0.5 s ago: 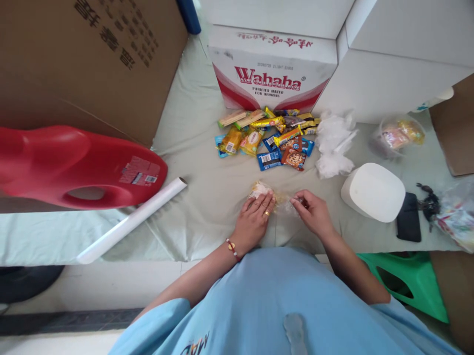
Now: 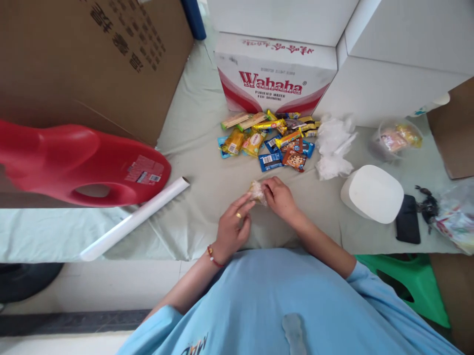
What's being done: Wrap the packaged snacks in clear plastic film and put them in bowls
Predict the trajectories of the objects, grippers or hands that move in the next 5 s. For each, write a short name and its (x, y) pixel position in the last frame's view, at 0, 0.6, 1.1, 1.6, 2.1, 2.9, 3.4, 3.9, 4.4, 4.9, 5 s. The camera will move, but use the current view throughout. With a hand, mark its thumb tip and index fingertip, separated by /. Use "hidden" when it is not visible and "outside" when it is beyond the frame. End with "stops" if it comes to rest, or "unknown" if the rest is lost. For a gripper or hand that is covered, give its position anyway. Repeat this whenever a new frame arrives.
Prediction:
yellow snack packet in clear film: (258, 191) (275, 187) (333, 165) (394, 128) (398, 125) (403, 124) stops
clear plastic film sheet: hidden hidden hidden hidden hidden hidden hidden hidden (295, 183) (273, 198) (271, 200)
left hand: (248, 213)/(256, 202) (259, 200)/(253, 189) (260, 207)/(258, 201) (232, 223)/(234, 219) (232, 223)/(235, 219) (232, 223)/(235, 219) (231, 225)/(235, 222) (232, 223)/(236, 221) (261, 193)/(260, 182) (257, 190)/(256, 194) (253, 192)/(252, 196)
right hand: (264, 188)/(259, 189) (271, 191)/(270, 187) (342, 168)/(336, 169) (407, 114)/(401, 121) (419, 115)/(421, 115) (347, 172)/(349, 167) unknown

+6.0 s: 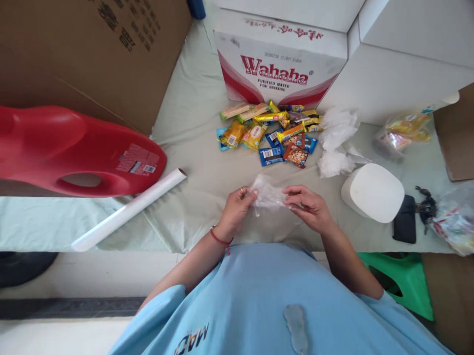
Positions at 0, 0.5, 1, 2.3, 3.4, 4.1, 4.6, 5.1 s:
clear plastic film sheet: (267, 195) (267, 193) (283, 197) (260, 194) (277, 198) (270, 205) stops
yellow cake packet: (254, 135) (254, 135) (254, 135) (254, 135) (254, 135) (255, 119) (274, 192) (280, 189)
left hand: (258, 191)/(252, 195) (249, 185)/(244, 190) (255, 214)/(254, 209) (237, 188)/(239, 196) (251, 202)/(247, 182) (252, 202)/(248, 182) (250, 201)/(247, 181) (250, 200)/(242, 178)
right hand: (289, 206)/(284, 205) (296, 192)/(284, 193) (318, 182)/(312, 182) (286, 192)/(288, 182) (316, 170)/(317, 171) (259, 132)/(256, 121) (274, 186)/(272, 176) (281, 197)/(273, 181)

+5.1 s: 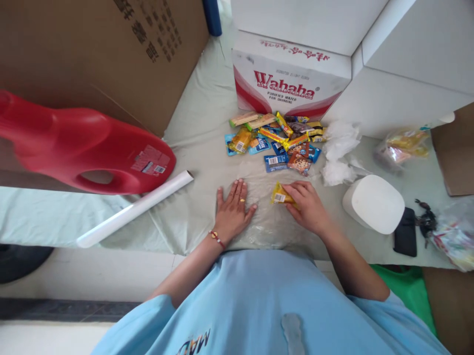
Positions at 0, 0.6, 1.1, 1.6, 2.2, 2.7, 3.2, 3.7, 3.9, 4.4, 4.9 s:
clear plastic film sheet: (276, 211) (276, 211) (277, 195) (278, 195) (278, 194) (262, 189) (271, 191) (282, 194) (287, 199) (272, 194) (277, 190)
yellow cake packet: (284, 195) (277, 201) (277, 201) (278, 200) (277, 200) (267, 199) (273, 198) (274, 196) (275, 199) (267, 195) (274, 190)
left hand: (254, 205)/(248, 183) (234, 227)/(242, 223) (221, 179)/(220, 176) (273, 203)/(279, 197) (274, 200)/(276, 197) (269, 197)/(264, 187) (253, 185)/(247, 180) (280, 209)/(285, 201) (274, 216)/(284, 201) (272, 215)/(279, 207) (251, 203)/(254, 201)
right hand: (285, 203)/(278, 187) (303, 239)/(300, 237) (310, 186)/(306, 187) (278, 173)/(276, 162) (280, 178)/(278, 177) (279, 202)/(268, 198) (278, 209)/(264, 206) (292, 219)/(280, 212) (299, 210)/(299, 200) (276, 189)/(274, 192) (279, 197)/(274, 188)

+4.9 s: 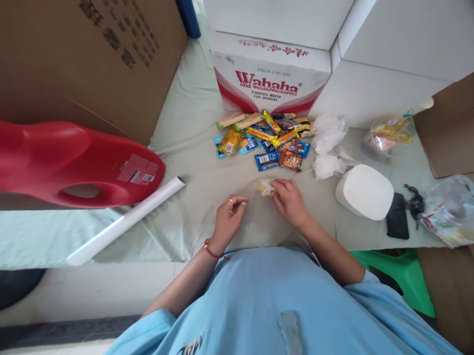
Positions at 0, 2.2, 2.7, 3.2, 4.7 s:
yellow cake packet: (267, 187) (402, 143) hidden hidden (412, 145)
left hand: (245, 203)/(248, 201) (233, 221)/(235, 220) (233, 221)/(235, 220) stops
right hand: (272, 194)/(266, 186) (408, 139)/(402, 138) (403, 128)/(417, 112) (380, 136)/(387, 129) (361, 148)/(362, 147)

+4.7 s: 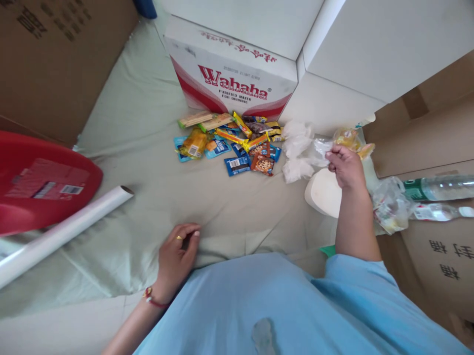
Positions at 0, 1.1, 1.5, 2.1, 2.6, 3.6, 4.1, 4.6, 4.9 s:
clear plastic film sheet: (320, 151) (249, 209) (241, 210) (248, 220) (246, 213) (241, 212) (249, 210) (242, 211) (241, 213)
left hand: (198, 232)/(201, 229) (245, 220)/(241, 219) (219, 225)/(213, 220) (231, 219)/(229, 224) (200, 210)/(196, 216) (181, 178)/(187, 180) (233, 213)/(227, 187) (216, 224)/(218, 228) (193, 244)/(197, 252)
right hand: (325, 155)/(326, 155) (257, 205)/(261, 194) (261, 208)/(263, 208) (266, 219)/(266, 219) (283, 208)/(284, 207) (256, 245)/(249, 247) (258, 243)/(251, 243) (264, 214)/(261, 214) (267, 201)/(270, 201)

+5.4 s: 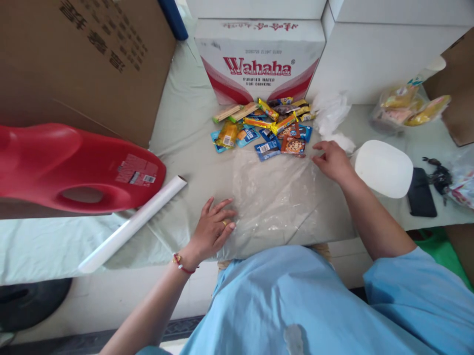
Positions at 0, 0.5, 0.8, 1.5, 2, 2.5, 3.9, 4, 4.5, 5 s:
clear plastic film sheet: (275, 195) (276, 201) (272, 204) (272, 204) (272, 204) (272, 204) (270, 195) (270, 188) (267, 186) (265, 184)
yellow cake packet: (228, 134) (228, 134) (228, 134) (225, 135) (267, 156) (264, 192) (269, 195) stops
left hand: (232, 227)/(233, 233) (231, 220)/(232, 202) (233, 192)/(238, 189) (248, 206)/(246, 186) (253, 201)/(252, 182) (255, 200)/(252, 179) (229, 222)/(234, 224) (229, 206)/(232, 208) (222, 196)/(229, 190) (265, 201)/(272, 192)
right hand: (311, 155)/(312, 151) (298, 243)/(285, 226) (279, 216)/(270, 211) (237, 144)/(227, 136) (274, 139)/(279, 149) (268, 198)/(262, 181) (309, 221)/(304, 225) (309, 207)/(305, 212) (287, 163)/(282, 159) (262, 162)/(260, 155)

